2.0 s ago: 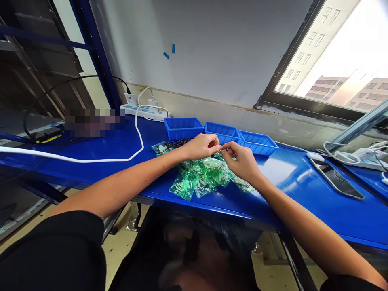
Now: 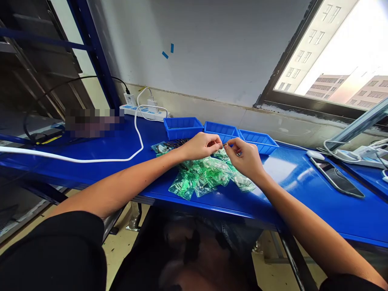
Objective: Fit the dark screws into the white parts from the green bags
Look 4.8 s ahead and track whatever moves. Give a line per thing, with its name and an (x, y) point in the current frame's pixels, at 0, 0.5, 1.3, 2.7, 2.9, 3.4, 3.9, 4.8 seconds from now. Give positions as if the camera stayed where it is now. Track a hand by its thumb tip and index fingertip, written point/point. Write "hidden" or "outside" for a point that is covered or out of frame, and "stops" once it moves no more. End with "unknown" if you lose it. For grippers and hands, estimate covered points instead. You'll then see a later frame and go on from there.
left hand: (223, 147)/(219, 152) (221, 148)/(219, 153) (219, 146)/(221, 149) (216, 150)/(217, 152) (216, 149)/(218, 151) (212, 148)/(218, 149) (214, 150)/(217, 151) (217, 154)/(219, 152)
right hand: (226, 147)/(224, 149) (223, 150)/(226, 155) (222, 152)/(225, 156) (220, 155)/(222, 158) (219, 154)/(220, 156) (220, 152)/(219, 155) (223, 151)/(220, 154) (223, 153)/(228, 159)

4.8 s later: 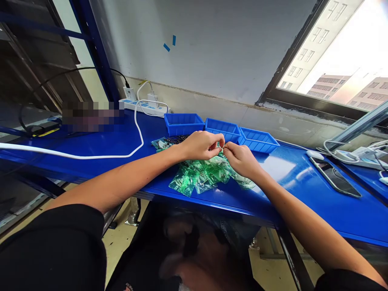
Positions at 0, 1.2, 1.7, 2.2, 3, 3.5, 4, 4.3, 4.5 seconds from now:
left hand: (218, 151)/(220, 149) (216, 147)/(217, 147) (214, 149)/(217, 149) (214, 149)/(216, 149) (216, 148)/(217, 149) (213, 148)/(215, 150) (209, 154)/(209, 153) (215, 156)/(212, 154) (216, 153)/(213, 154)
right hand: (224, 150)/(229, 157) (222, 148)/(223, 152) (222, 152)/(224, 149) (223, 147)/(222, 152) (221, 152)/(222, 151) (220, 153)/(218, 152) (221, 153)/(217, 153) stops

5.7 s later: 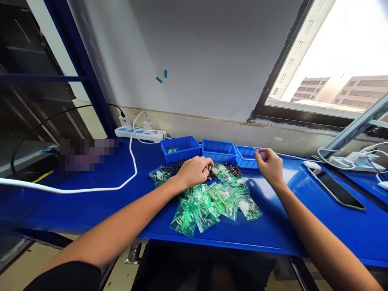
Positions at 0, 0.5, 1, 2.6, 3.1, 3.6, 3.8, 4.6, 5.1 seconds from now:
left hand: (204, 169)/(212, 168) (204, 158)/(205, 156) (193, 154)/(191, 151) (210, 175)/(210, 177) (209, 175)/(209, 177) (208, 164)/(207, 166) (211, 160)/(206, 165) (208, 171)/(206, 173) (207, 172)/(207, 175)
right hand: (254, 152)/(255, 154) (250, 153)/(252, 153) (226, 161)/(228, 152) unknown

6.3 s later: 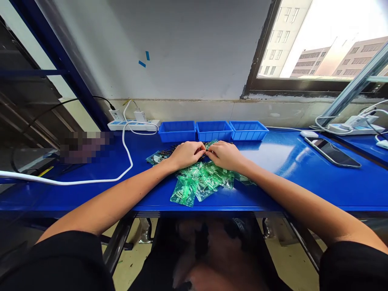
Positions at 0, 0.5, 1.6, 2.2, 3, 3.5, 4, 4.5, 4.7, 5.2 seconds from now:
right hand: (206, 153)/(210, 157) (208, 153)/(206, 150) (208, 153)/(207, 151) (209, 150)/(207, 150) (208, 153)/(207, 150) (208, 152)/(207, 151) stops

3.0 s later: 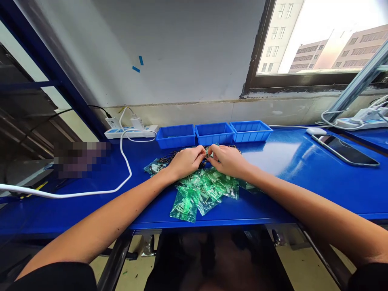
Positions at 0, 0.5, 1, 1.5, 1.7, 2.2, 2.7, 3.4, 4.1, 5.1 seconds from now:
left hand: (205, 155)/(204, 158) (204, 156)/(204, 159) (204, 155)/(205, 159) (205, 156)/(208, 158) (205, 156)/(206, 159) (209, 157)/(207, 162) (205, 156)/(207, 160) (205, 157)/(206, 156) (204, 158)/(206, 158) (207, 151)/(209, 151)
right hand: (210, 158)/(208, 155) (209, 157)/(209, 156) (210, 158)/(209, 156) (210, 156)/(210, 158) (210, 155)/(210, 159) (211, 155)/(211, 158) (211, 157)/(210, 157) (211, 155)/(208, 154) (209, 158)/(209, 156) (213, 153)/(212, 148)

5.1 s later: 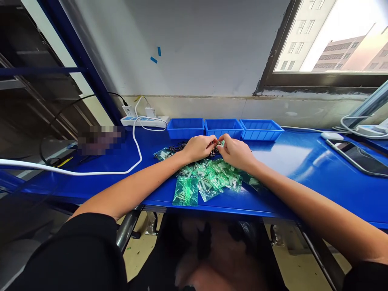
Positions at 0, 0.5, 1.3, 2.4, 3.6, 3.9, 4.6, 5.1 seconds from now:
left hand: (213, 145)/(216, 145) (210, 146)/(212, 148) (216, 150)/(212, 153) (213, 151)/(212, 152) (212, 146)/(212, 151) (214, 149)/(214, 149) stops

